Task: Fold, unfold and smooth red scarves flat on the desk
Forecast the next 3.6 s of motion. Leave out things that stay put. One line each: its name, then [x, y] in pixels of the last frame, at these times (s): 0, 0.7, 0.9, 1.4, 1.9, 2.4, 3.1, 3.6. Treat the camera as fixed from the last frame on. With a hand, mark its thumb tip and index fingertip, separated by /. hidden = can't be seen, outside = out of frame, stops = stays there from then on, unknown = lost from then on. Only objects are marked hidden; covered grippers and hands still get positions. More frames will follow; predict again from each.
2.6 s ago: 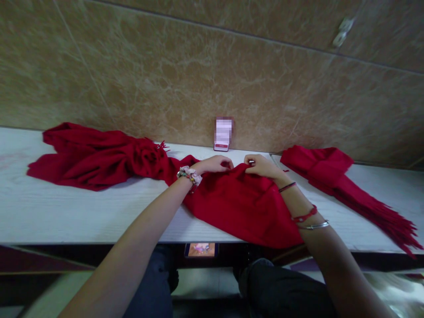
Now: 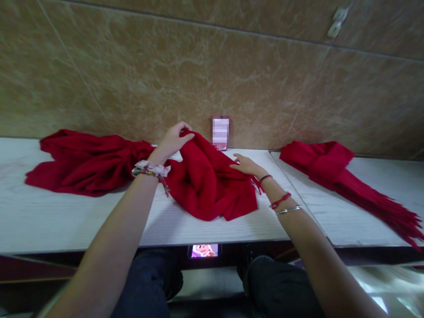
long red fringed scarf: [197, 178] [215, 159] [211, 177] [212, 185] [202, 192] [205, 193] [209, 194] [211, 192]
left hand: [193, 136]/[190, 134] [195, 117]/[194, 118] [199, 136]/[201, 133] [203, 172]/[205, 162] [188, 174]/[193, 165] [204, 169]/[206, 160] [207, 185]/[206, 173] unknown
right hand: [232, 167]/[232, 159] [292, 117]/[288, 122] [263, 141]/[262, 142] [239, 169]/[241, 161] [256, 160]/[261, 157] [243, 165]/[244, 158] [238, 187]/[236, 176] [266, 174]/[264, 166]

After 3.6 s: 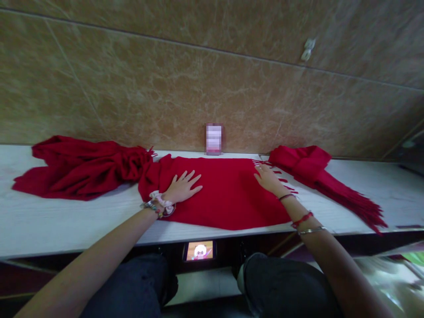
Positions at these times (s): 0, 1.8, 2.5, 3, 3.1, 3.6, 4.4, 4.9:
long red fringed scarf: [205, 194] [214, 193] [214, 193] [212, 192] [215, 192] stops
right hand: [256, 176]/[254, 169] [272, 179]/[267, 175] [250, 184]/[248, 173] [288, 184]/[284, 180] [283, 192]/[277, 188] [294, 197]/[286, 196] [292, 190]/[287, 185] [293, 195]/[284, 193]

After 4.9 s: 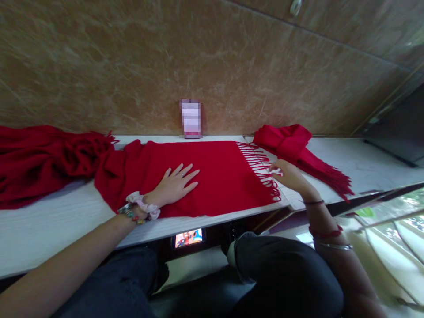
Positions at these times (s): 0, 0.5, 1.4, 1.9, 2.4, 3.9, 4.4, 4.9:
right hand: [276, 176]/[268, 174] [277, 179]/[269, 180] [300, 182]/[297, 187] [288, 177]/[282, 178] [286, 172]/[281, 172] [255, 162]/[252, 157] [256, 160]/[254, 156] [260, 162]/[258, 157]

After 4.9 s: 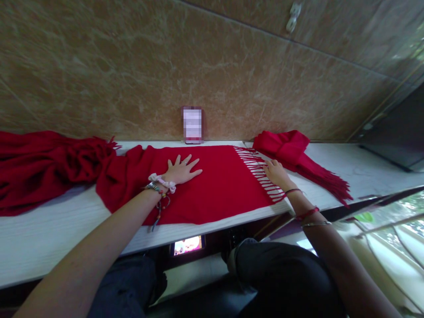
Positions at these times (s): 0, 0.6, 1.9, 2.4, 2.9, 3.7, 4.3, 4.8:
long red fringed scarf: [194, 187] [194, 187] hidden [187, 194] stops
right hand: [261, 167]/[258, 162] [259, 177]/[254, 171] unknown

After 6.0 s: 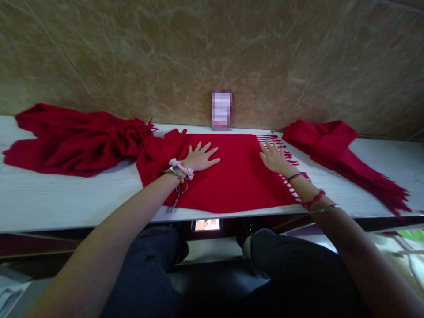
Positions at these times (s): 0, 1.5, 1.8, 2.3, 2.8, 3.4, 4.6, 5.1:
long red fringed scarf: [212, 177] [213, 176] [213, 176] [213, 176] [212, 178] [213, 176] [176, 159] [180, 159]
right hand: [260, 155]/[259, 145] [257, 166]/[256, 152] [251, 168]/[251, 158] [234, 161]/[236, 148] [226, 158]/[229, 145] [234, 162]/[235, 152] [241, 163]/[239, 153] [231, 163]/[229, 153]

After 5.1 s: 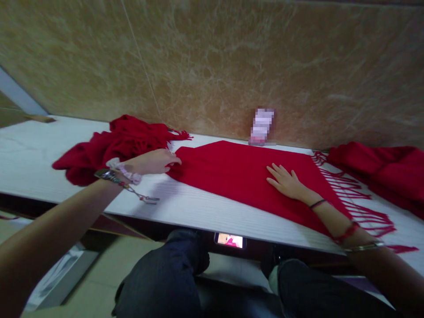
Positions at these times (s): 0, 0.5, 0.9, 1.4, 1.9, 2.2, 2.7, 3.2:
long red fringed scarf: [219, 168] [217, 178] [226, 179] [236, 182] [235, 182] [234, 182] [240, 181] [243, 180]
left hand: [171, 165]/[181, 166] [169, 187]/[179, 184] [221, 184]/[223, 170] [238, 177]/[238, 164] [241, 172]/[239, 158] [238, 175]/[235, 162] [243, 183]/[242, 170] [242, 181]/[242, 169]
right hand: [268, 179]/[265, 168] [266, 182]/[263, 168] [263, 205]/[258, 187] [284, 196]/[282, 180] [285, 182]/[287, 166] [284, 184]/[282, 172] [282, 194]/[277, 179] unknown

